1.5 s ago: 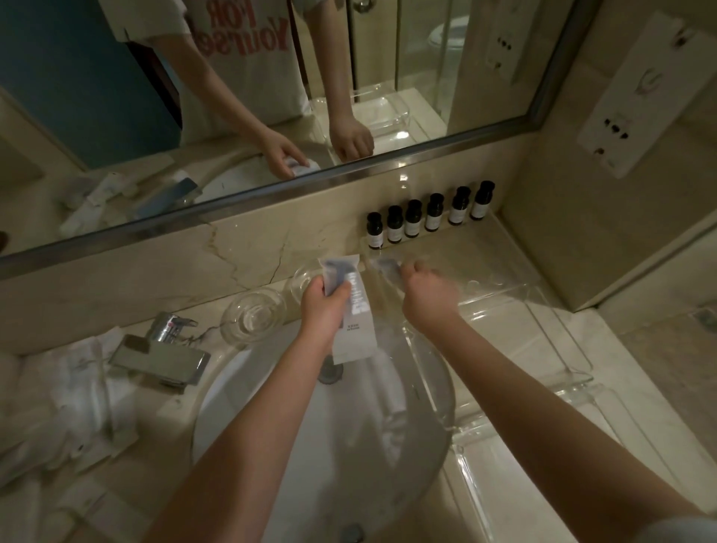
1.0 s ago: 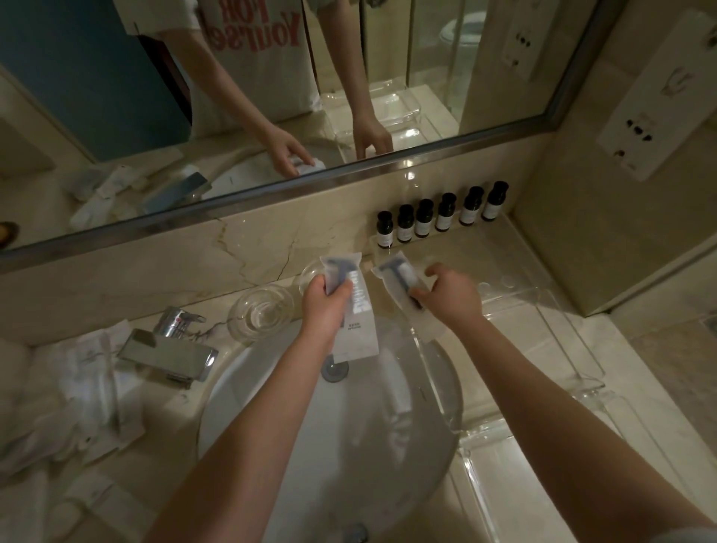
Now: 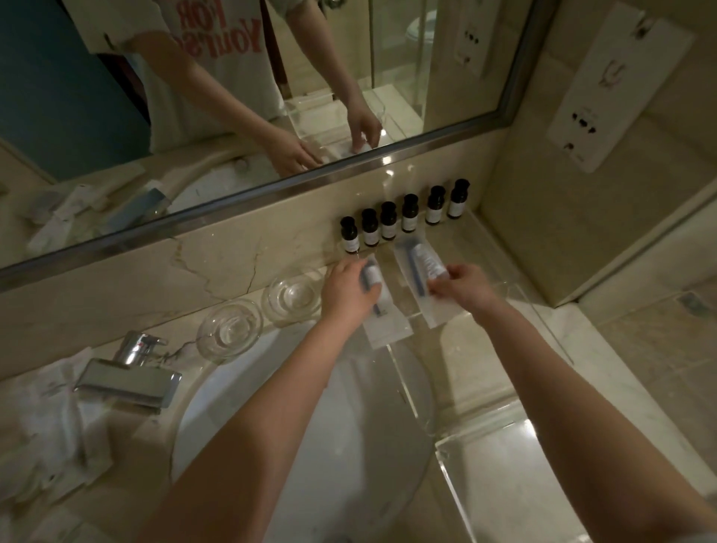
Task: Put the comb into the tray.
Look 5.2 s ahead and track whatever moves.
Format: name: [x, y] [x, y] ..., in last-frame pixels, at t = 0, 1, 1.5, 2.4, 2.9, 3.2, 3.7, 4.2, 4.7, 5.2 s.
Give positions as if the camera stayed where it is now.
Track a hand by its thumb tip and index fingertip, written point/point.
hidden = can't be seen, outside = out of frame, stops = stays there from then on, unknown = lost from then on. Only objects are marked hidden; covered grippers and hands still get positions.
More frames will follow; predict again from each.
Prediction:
frosted packet with razor and tube: [426, 278] [410, 283] stops
frosted packet with razor and tube: hidden hidden outside outside outside outside outside outside [312, 388] [461, 281]
frosted packet with razor and tube: hidden hidden hidden hidden hidden outside outside outside [217, 400] [341, 302]
left hand: [379, 280]/[364, 257] [374, 301]/[359, 263] [250, 423]/[235, 386] outside outside outside outside outside [231, 394]/[218, 400] [350, 296]/[331, 314]
right hand: [428, 286]/[431, 277] [413, 290]/[419, 265] [294, 406]/[298, 365] outside outside outside outside outside [313, 394]/[314, 400] [457, 273]/[455, 291]

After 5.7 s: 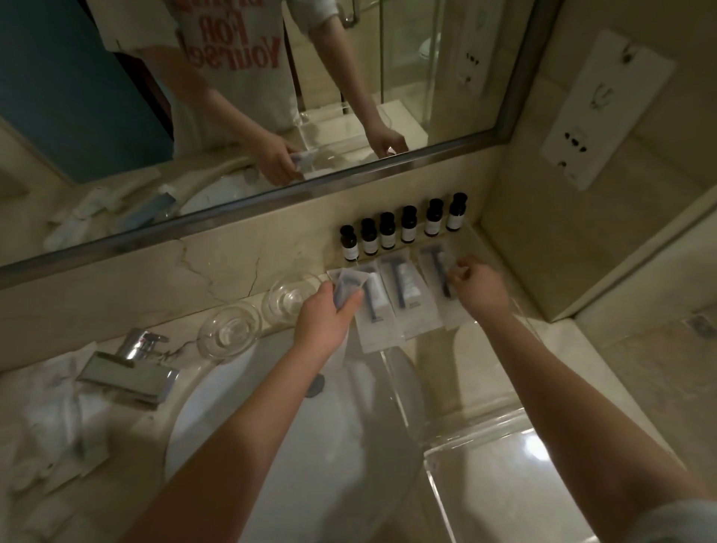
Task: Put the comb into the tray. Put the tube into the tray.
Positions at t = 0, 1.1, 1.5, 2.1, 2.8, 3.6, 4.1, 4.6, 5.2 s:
frosted packet with razor and tube: [347, 293] [334, 309] [334, 316] [448, 271] [474, 258] [483, 269] stops
left hand: [358, 287]/[341, 302] [322, 284]/[316, 286] [319, 290]/[314, 288] [433, 241]/[426, 245] [442, 300]/[438, 264] [398, 322]/[376, 276] [399, 313]/[373, 277] [322, 360]/[305, 318] outside
right hand: [452, 274]/[457, 266] [363, 339]/[369, 350] [348, 342]/[354, 346] [471, 291]/[477, 295] [485, 267]/[482, 251] [433, 301]/[430, 270] [433, 301]/[431, 275] [367, 362]/[366, 331] outside/[125, 508]

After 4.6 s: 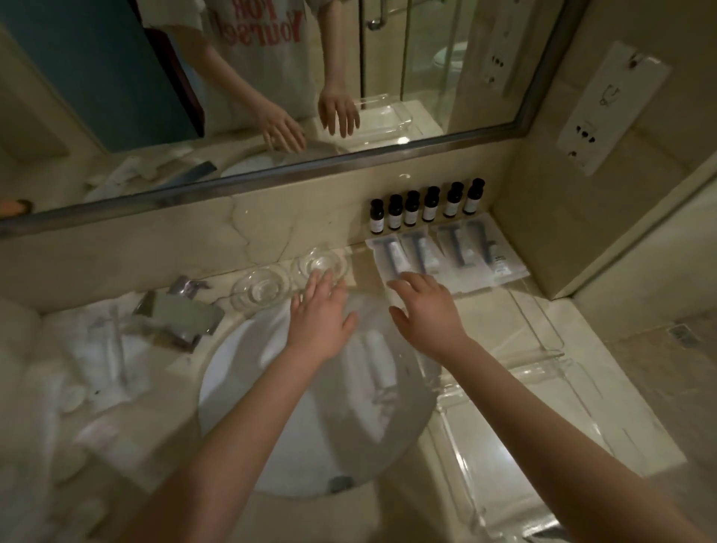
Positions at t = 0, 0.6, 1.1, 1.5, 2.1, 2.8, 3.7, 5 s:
long white toiletry packet: [121, 453] [121, 453] [109, 470] [118, 469] [126, 465] [178, 413] [469, 340] [460, 305]
long white toiletry packet: hidden outside outside outside outside [143, 476] [371, 354] [352, 347]
left hand: [356, 306]/[341, 272] [129, 479]/[107, 453] outside/[14, 528] outside/[18, 531] outside/[16, 535] [93, 463]/[86, 446] [355, 340]/[344, 336] [329, 332]/[324, 331]
right hand: [394, 312]/[393, 287] [185, 461]/[176, 422] [137, 488]/[140, 454] [134, 485]/[143, 467] [148, 476]/[150, 464] [191, 445]/[189, 428] [469, 348]/[474, 338] [436, 321]/[433, 307]

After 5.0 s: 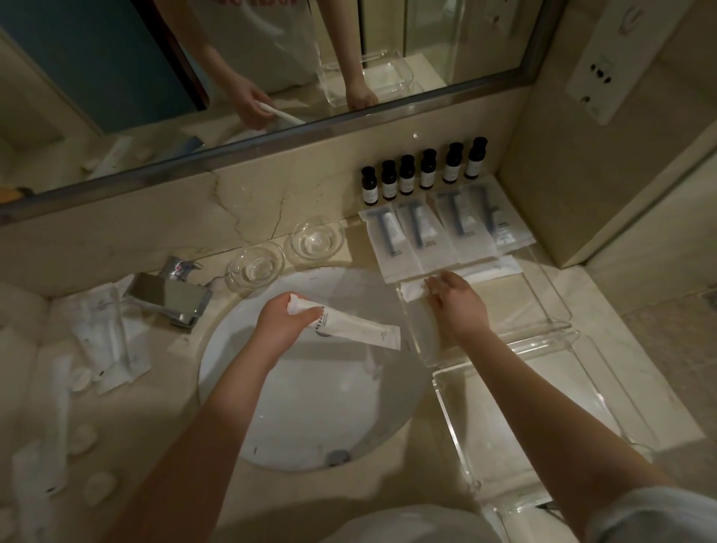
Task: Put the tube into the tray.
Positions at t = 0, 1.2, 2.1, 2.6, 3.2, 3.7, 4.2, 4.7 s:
long white toiletry packet: [345, 324] [464, 309] [474, 293] [458, 297] stops
long white comb packet: [90, 336] [90, 336] [90, 336] [90, 336] [90, 336] [90, 336] [64, 333] [29, 363]
long white comb packet: [57, 420] [57, 420] [57, 420] [57, 420] [57, 420] [57, 418] [55, 416] [33, 404]
left hand: [318, 310]/[313, 309] [426, 332]/[426, 308] [432, 324]/[429, 301] [295, 359]/[286, 330] [76, 479]/[61, 462] [45, 427]/[35, 426] [48, 416]/[43, 416] [20, 395]/[30, 390]
right hand: [434, 295]/[431, 280] [492, 327]/[476, 304] [474, 316]/[469, 291] [358, 366]/[357, 333] [154, 448]/[154, 420] [91, 375]/[111, 345] [101, 351]/[112, 348] [88, 384]/[111, 393]

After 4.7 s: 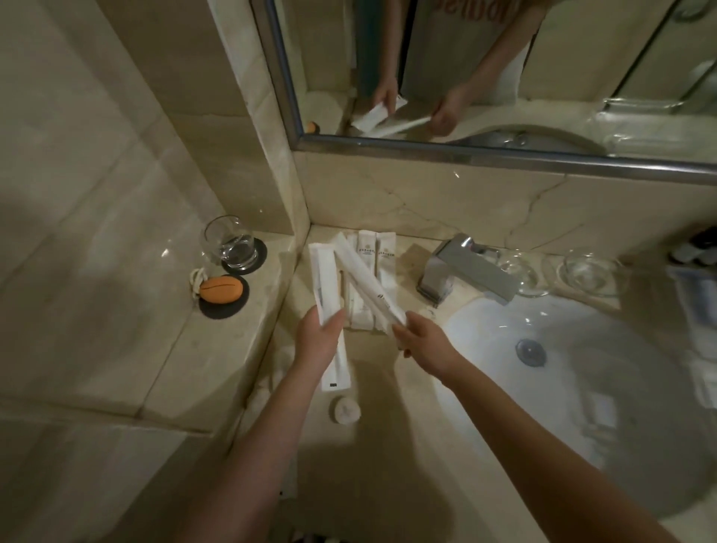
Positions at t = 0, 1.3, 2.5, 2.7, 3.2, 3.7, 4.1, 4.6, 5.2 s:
long white comb packet: [369, 284] outside outside outside outside stops
long white comb packet: [329, 316] outside [690, 345] [674, 343] [700, 366] outside [708, 417] outside outside
left hand: [343, 307]/[336, 304] outside outside/[715, 376] outside/[709, 383] outside outside outside outside outside
right hand: [392, 323]/[397, 337] outside outside outside outside outside outside outside outside

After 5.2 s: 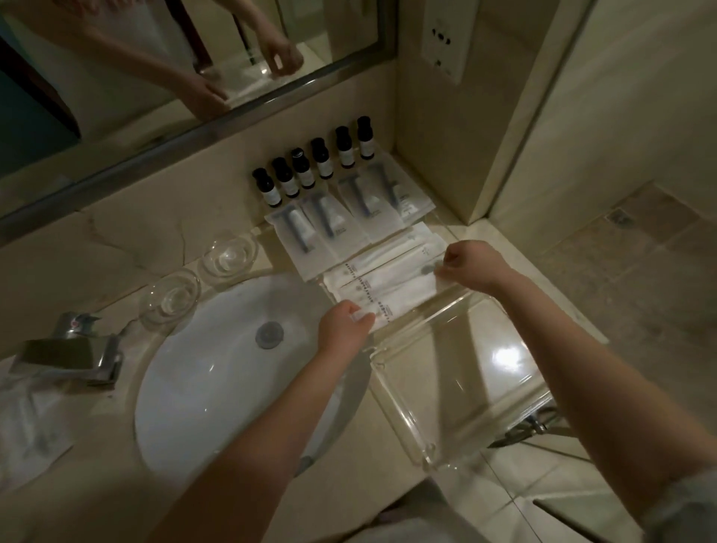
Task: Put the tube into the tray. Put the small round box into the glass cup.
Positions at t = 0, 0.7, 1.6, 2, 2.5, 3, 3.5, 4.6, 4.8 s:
long white comb packet: [403, 296] [406, 300] [405, 301] [423, 293] stops
small round white box: outside outside outside outside outside outside outside [164, 359] [217, 308]
small round white box: outside outside outside outside outside outside outside [106, 395] [148, 341]
left hand: [369, 312]/[362, 315] [369, 323]/[368, 315] [369, 325]/[363, 315] [295, 325]/[285, 304] [102, 493]/[93, 469] outside outside [100, 413]/[79, 386] [141, 354]/[121, 328]
right hand: [438, 267]/[449, 270] [416, 293]/[416, 291] [414, 300]/[411, 290] [347, 319]/[341, 293] [149, 460]/[142, 429] outside outside [146, 377]/[141, 366] [198, 319]/[193, 307]

